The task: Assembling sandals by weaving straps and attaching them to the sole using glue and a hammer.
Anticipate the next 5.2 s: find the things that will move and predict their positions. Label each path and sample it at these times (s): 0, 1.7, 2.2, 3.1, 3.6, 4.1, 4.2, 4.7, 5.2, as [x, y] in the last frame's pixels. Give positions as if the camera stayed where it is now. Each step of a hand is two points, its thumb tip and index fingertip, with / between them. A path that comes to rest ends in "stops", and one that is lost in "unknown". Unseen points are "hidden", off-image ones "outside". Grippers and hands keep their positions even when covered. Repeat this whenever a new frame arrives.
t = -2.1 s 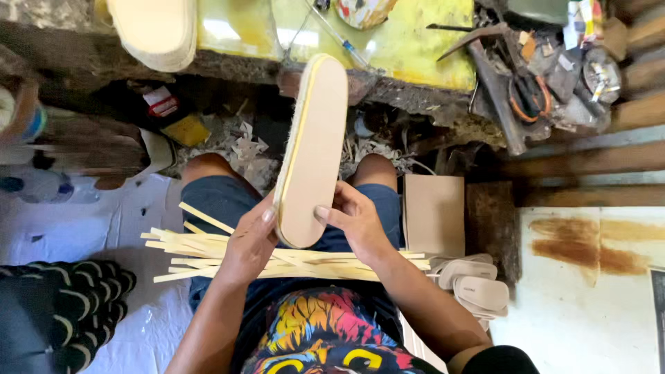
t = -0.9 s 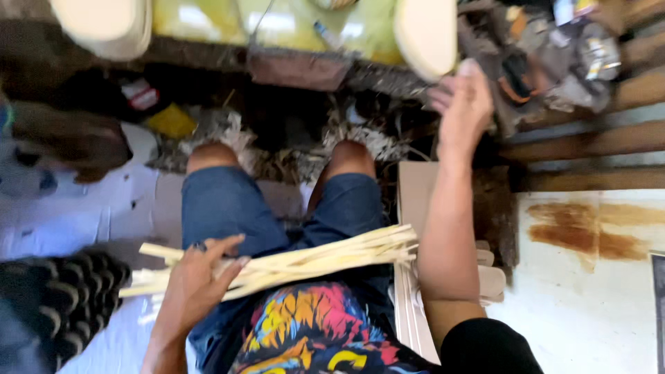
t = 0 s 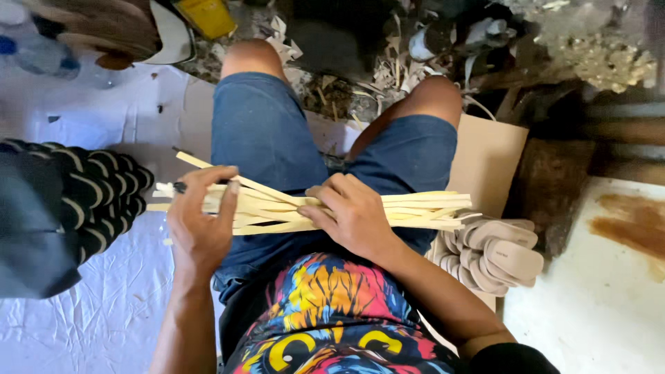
beige sandal sole: outside outside outside outside outside [457, 127] [402, 154] [313, 140] [291, 108]
bundle of pale yellow strips: [310, 213] [308, 205] [325, 206] stops
single pale yellow strip: [272, 192] hidden [360, 160] [438, 158] [410, 173] [459, 159] [419, 168] [363, 186] [362, 185]
left hand: [235, 184]/[236, 174] [199, 178]/[210, 186] [324, 166]/[330, 102] [357, 111]/[365, 80] outside [442, 68]/[429, 46] [390, 84]/[379, 75] [275, 101]/[304, 82] [284, 96]/[260, 28]
right hand: [301, 207]/[308, 195] outside [349, 167]/[347, 153] [540, 149]/[541, 142] [507, 140]/[498, 133] [492, 124]/[481, 123] [468, 112]/[459, 109] [376, 106]/[368, 99] [350, 130]/[348, 118]

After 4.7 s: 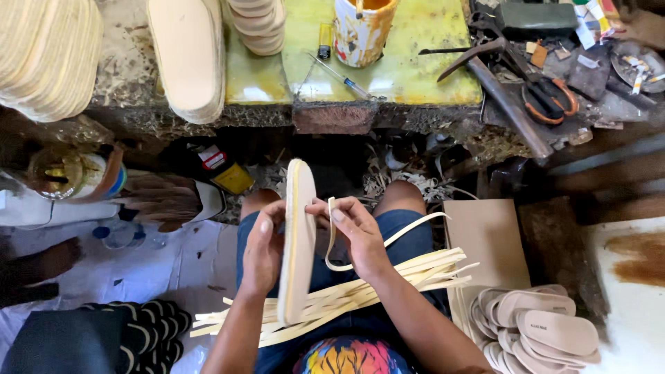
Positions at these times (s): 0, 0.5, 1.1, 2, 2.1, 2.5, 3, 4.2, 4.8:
beige sandal sole: [297, 241] [273, 224] [261, 235] [260, 235] [259, 234] [265, 232] [265, 223] stops
single pale yellow strip: [341, 267] [338, 266] [321, 268] [317, 267] [318, 268] [316, 268] [315, 258] [314, 259] [317, 275]
left hand: [271, 222]/[290, 206] [272, 217]/[254, 185] [258, 231]/[243, 195] [267, 233]/[247, 198] [266, 233]/[246, 198] [277, 234]/[258, 199] [267, 220]/[251, 188] [271, 220]/[259, 190] [266, 218]/[253, 188]
right hand: [335, 210]/[330, 207] [320, 229]/[317, 221] [293, 241]/[292, 224] [283, 237]/[280, 222] [283, 238]/[281, 223] [289, 223]/[290, 221] [297, 235]/[292, 218] [289, 215]/[290, 218] [302, 242]/[297, 227]

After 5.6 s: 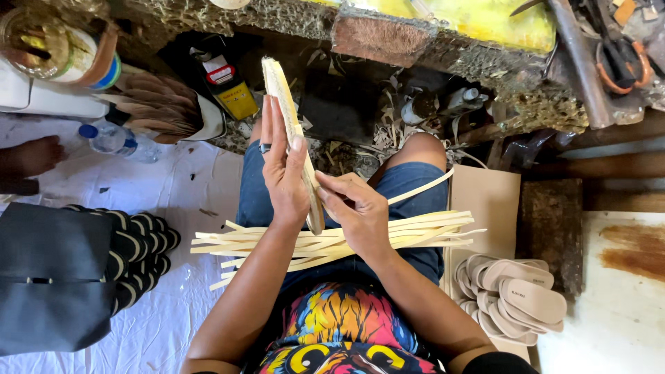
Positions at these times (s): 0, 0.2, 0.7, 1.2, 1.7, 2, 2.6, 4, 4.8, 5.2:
beige sandal sole: [295, 143] [291, 145] [283, 143] [274, 138] [272, 138] [279, 134] [286, 133] [254, 115] stops
single pale yellow strip: [341, 211] [339, 211] [337, 215] [337, 217] [335, 218] [337, 218] [336, 219] [316, 204] [320, 201] [325, 216]
left hand: [294, 136]/[270, 100] [291, 137]/[266, 102] [278, 132]/[254, 100] [267, 124]/[241, 94] [265, 125]/[238, 96] [273, 124]/[248, 93] [285, 130]/[258, 95] [272, 131]/[236, 104] [280, 133]/[245, 106] [272, 128]/[243, 106]
right hand: [321, 192]/[320, 172] [317, 196]/[314, 175] [316, 203]/[313, 183] [320, 208]/[314, 188] [311, 211]/[305, 194] [326, 184]/[316, 179] [315, 167]/[320, 184] [313, 201]/[307, 183] [304, 174]/[310, 187] [311, 170]/[307, 180]

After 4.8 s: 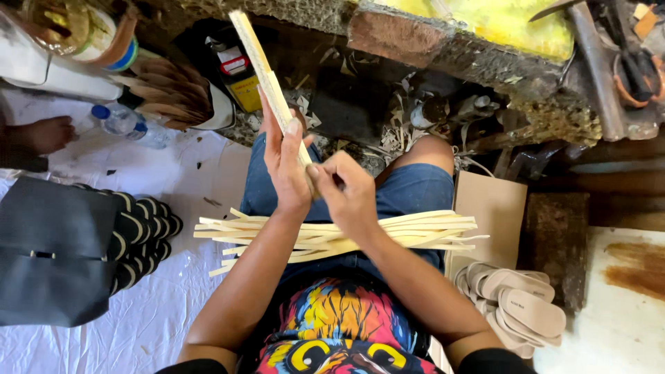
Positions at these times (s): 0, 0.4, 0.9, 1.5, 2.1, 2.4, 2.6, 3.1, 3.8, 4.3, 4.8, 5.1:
beige sandal sole: [275, 102] [272, 105] [273, 109] [285, 119] [289, 121] [322, 134] [303, 144] [300, 148] [278, 133] [270, 133] [268, 147] [264, 145]
single pale yellow strip: [327, 192] [331, 208] [318, 183] [324, 177] [331, 172] [373, 162] [328, 159] [318, 162] [296, 148] [290, 142] [281, 149] [279, 151]
left hand: [293, 121]/[260, 93] [285, 116]/[258, 93] [279, 114]/[260, 100] [274, 112]/[277, 113] [272, 116]/[281, 113] [250, 131]/[232, 106] [264, 112]/[291, 95] [294, 108]/[305, 115] [226, 83]/[270, 88] [213, 82]/[258, 84] [224, 79]/[257, 90] [215, 84]/[253, 92]
right hand: [313, 165]/[318, 178] [321, 161]/[316, 171] [316, 188]/[311, 172] [325, 183]/[317, 173] [319, 181]/[317, 166] [339, 146]/[343, 129] [308, 155]/[308, 135] [325, 174]/[318, 154] [307, 159]/[296, 142] [287, 151]/[287, 132] [283, 153]/[274, 138] [285, 156]/[273, 140]

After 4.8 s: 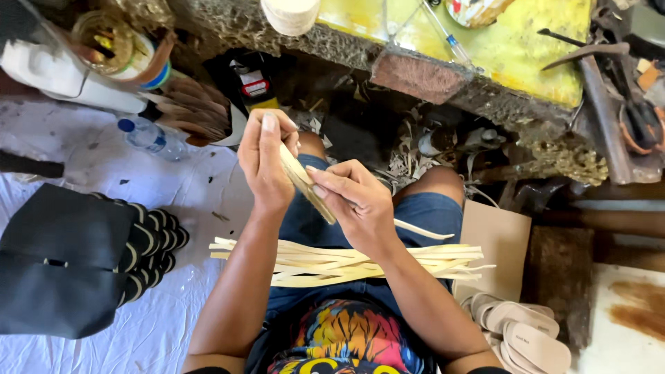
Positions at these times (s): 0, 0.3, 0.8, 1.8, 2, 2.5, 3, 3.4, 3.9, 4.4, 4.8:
beige sandal sole: [301, 179] [297, 177] [308, 183] [380, 188] [371, 194] [348, 185] [347, 185] [360, 187] [359, 188] [291, 149] [301, 165]
single pale yellow strip: [314, 182] [310, 183] [317, 184] [367, 183] [360, 197] [344, 188] [343, 189] [345, 192] [352, 190] [301, 156] [312, 170]
left hand: [267, 116]/[294, 126] [258, 120]/[290, 128] [270, 128]/[302, 133] [333, 197]/[334, 180] [330, 208]/[338, 185] [328, 198]/[333, 186] [329, 198]/[336, 187] [333, 201]/[335, 187] [330, 198]/[331, 173] [293, 148]/[269, 125] [299, 150]/[275, 126]
right hand: [315, 185]/[308, 172] [315, 188]/[306, 173] [315, 178]/[322, 190] [358, 185]/[359, 178] [352, 200]/[349, 193] [354, 185]/[350, 184] [351, 190]/[350, 187] [340, 194]/[359, 190] [347, 204]/[356, 183] [306, 173]/[306, 158] [324, 181]/[318, 165]

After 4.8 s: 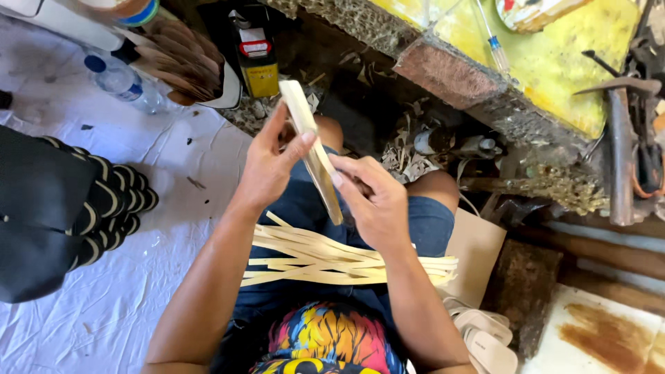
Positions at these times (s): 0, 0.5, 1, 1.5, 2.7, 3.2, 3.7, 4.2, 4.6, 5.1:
beige sandal sole: [312, 152] [306, 147] [297, 153] [292, 146] [278, 141] [274, 141] [275, 140] stops
single pale yellow strip: [325, 161] [319, 157] [312, 162] [307, 157] [302, 167] [296, 166] [298, 167] [301, 161] [301, 174] [301, 174]
left hand: [311, 134]/[284, 99] [310, 130]/[278, 93] [316, 150]/[259, 91] [311, 143]/[260, 85] [299, 147]/[236, 90] [296, 146]/[232, 91] [310, 159]/[229, 88] [303, 161]/[240, 103] [291, 159]/[237, 103] [291, 162]/[236, 104]
right hand: [336, 175]/[333, 158] [323, 173]/[325, 153] [323, 179]/[320, 159] [318, 178]/[317, 158] [313, 183]/[313, 167] [305, 185]/[304, 171] [302, 184]/[306, 170] [307, 182]/[311, 167] [312, 188]/[310, 174] [312, 187]/[309, 175]

